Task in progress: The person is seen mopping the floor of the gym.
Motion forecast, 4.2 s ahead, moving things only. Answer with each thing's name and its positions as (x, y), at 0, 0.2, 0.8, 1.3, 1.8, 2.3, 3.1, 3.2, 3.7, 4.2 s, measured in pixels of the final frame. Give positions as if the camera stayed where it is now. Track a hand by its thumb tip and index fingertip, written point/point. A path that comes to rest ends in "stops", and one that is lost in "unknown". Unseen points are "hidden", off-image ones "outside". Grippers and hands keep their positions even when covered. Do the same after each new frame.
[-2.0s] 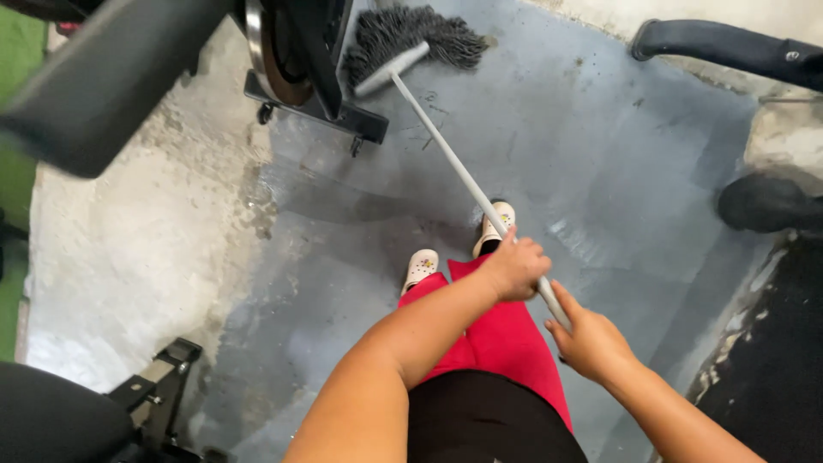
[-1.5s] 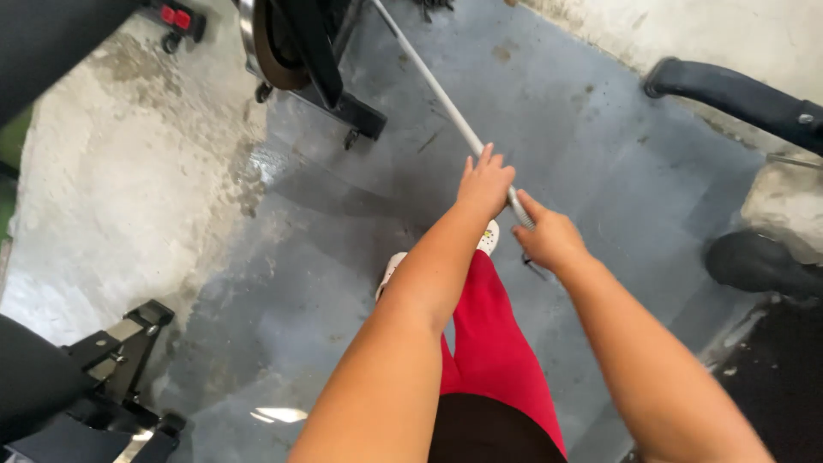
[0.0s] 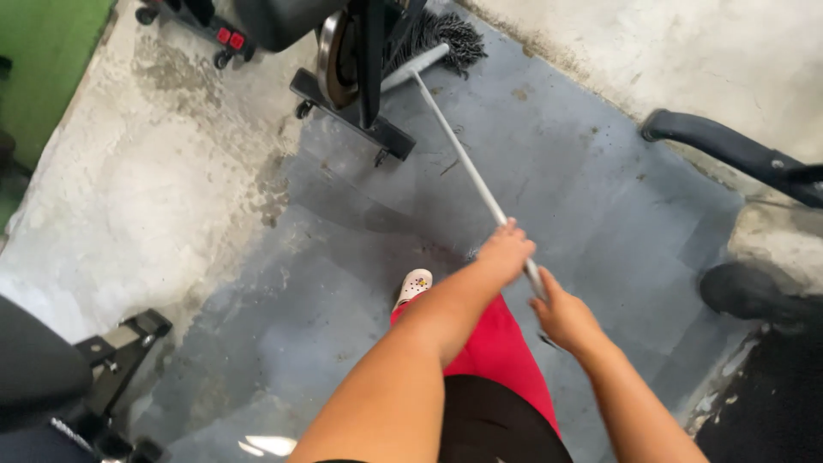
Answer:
grey string mop: (459, 148) (477, 189) (513, 322) (458, 341) (325, 288) (279, 281) (247, 249) (250, 261) (331, 353) (313, 312)
left hand: (522, 259)/(524, 253) (549, 315)/(555, 307) outside/(590, 452) outside/(515, 448) (400, 383)/(396, 367) (349, 368)/(349, 354) (305, 306)/(310, 294) (305, 313)/(311, 302) (396, 446)/(398, 428) (394, 399)/(396, 382)
right hand: (534, 303)/(544, 269) (561, 364)/(576, 328) outside outside outside/(426, 461) outside/(345, 439) (290, 403)/(301, 360) (289, 414)/(302, 370) outside outside/(410, 458)

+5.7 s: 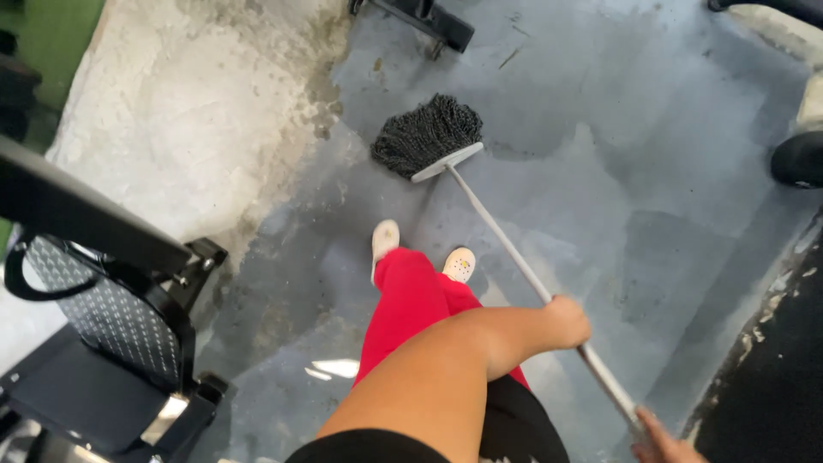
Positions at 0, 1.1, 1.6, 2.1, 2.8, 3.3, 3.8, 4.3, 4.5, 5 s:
grey string mop: (499, 234) (407, 184) (386, 344) (391, 430) (435, 400) (445, 346) (501, 242) (497, 334) (491, 377) (477, 401)
left hand: (568, 338)/(569, 337) (445, 267)/(445, 255) (429, 412)/(434, 398) outside outside (422, 423)/(427, 419) (452, 315)/(479, 303) (428, 449)/(460, 450) outside outside
right hand: (635, 444)/(638, 404) (421, 329)/(436, 291) outside outside outside outside (443, 388)/(446, 388) outside outside outside

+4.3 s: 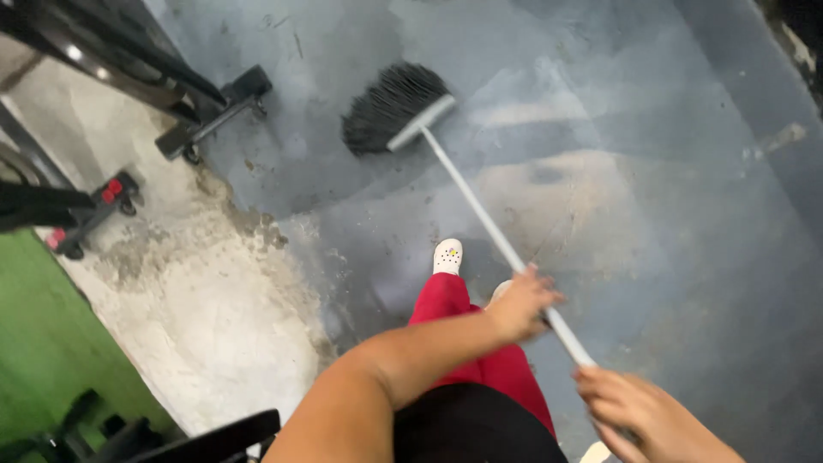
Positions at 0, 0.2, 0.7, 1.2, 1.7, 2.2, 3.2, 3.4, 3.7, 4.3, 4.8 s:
grey string mop: (471, 199) (517, 228) (529, 255) (513, 247) (493, 66) (500, 74) (617, 244) (592, 164) (521, 53) (595, 114) (733, 252)
left hand: (543, 328)/(564, 300) (578, 368)/(590, 353) (565, 368)/(572, 355) (514, 365)/(515, 360) (491, 150)/(499, 145) (483, 123)/(495, 103) (633, 329)/(625, 309) (582, 229)/(589, 212) (505, 98)/(510, 94) (577, 145)/(583, 135) (740, 319)/(752, 306)
right hand: (599, 419)/(606, 417) outside/(625, 458) outside/(649, 456) outside/(556, 453) (541, 206)/(553, 215) (550, 172)/(545, 173) (690, 407)/(698, 408) (663, 301)/(666, 303) (599, 114)/(597, 117) (691, 203)/(688, 204) (809, 407)/(815, 412)

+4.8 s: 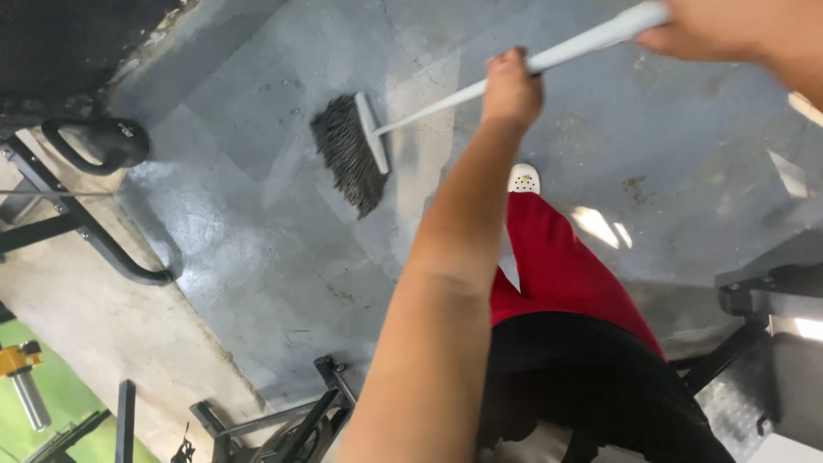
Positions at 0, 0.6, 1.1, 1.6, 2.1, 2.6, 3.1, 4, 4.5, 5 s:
grey string mop: (437, 107) (387, 121) (229, 207) (257, 185) (406, 28) (449, 20) (238, 57) outside outside outside
left hand: (530, 74)/(517, 57) (482, 76)/(475, 63) (300, 205)/(293, 188) (336, 175)/(311, 153) outside outside (323, 50)/(322, 37) outside outside outside
right hand: (641, 42)/(656, 24) (594, 45)/(607, 22) (315, 191)/(317, 187) (351, 166)/(336, 155) outside outside outside outside outside outside

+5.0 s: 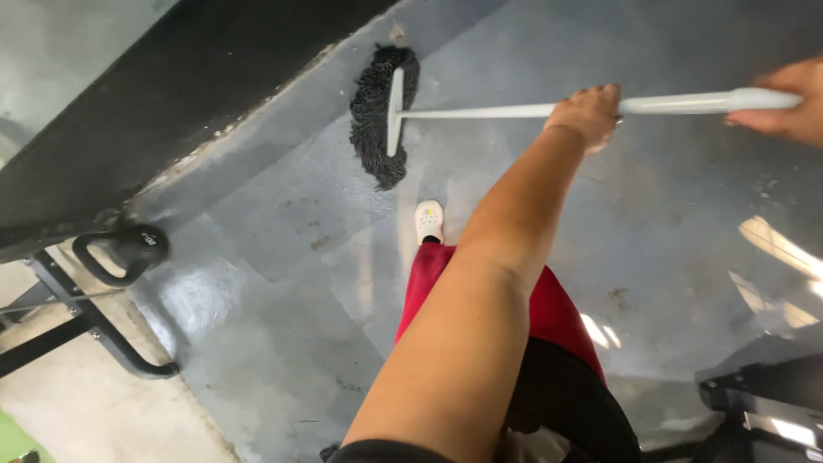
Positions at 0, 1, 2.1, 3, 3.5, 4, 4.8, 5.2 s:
grey string mop: (482, 113) (261, 165) (592, 136) (547, 371) (567, 402) (543, 324) (501, 201) (561, 310)
left hand: (618, 112)/(607, 106) (338, 168)/(331, 143) (654, 205)/(657, 191) (577, 405)/(595, 406) outside (564, 422)/(566, 416) (491, 266)/(505, 242) (543, 336)/(558, 317)
right hand: (713, 120)/(724, 106) (363, 166)/(354, 151) (779, 300)/(761, 249) outside outside outside (525, 339)/(540, 325) outside

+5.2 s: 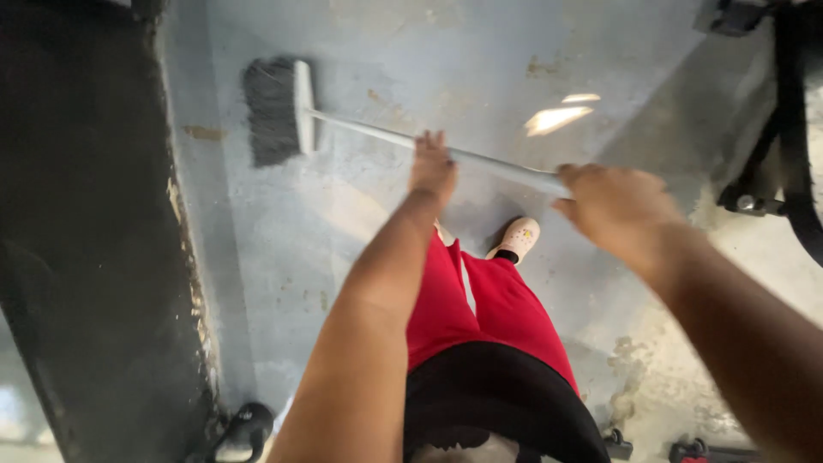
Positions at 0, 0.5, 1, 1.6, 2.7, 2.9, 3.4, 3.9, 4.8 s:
grey string mop: (370, 130) (571, 170) (471, 191) (310, 223) (661, 356) (701, 381) (497, 354) (284, 354) (454, 396)
left hand: (451, 163)/(442, 136) (700, 222)/(683, 209) (582, 230)/(575, 210) (393, 224)/(387, 207) (753, 376)/(751, 335) (747, 371)/(760, 339) (460, 316)/(464, 298) (335, 311)/(340, 298) (486, 347)/(496, 339)

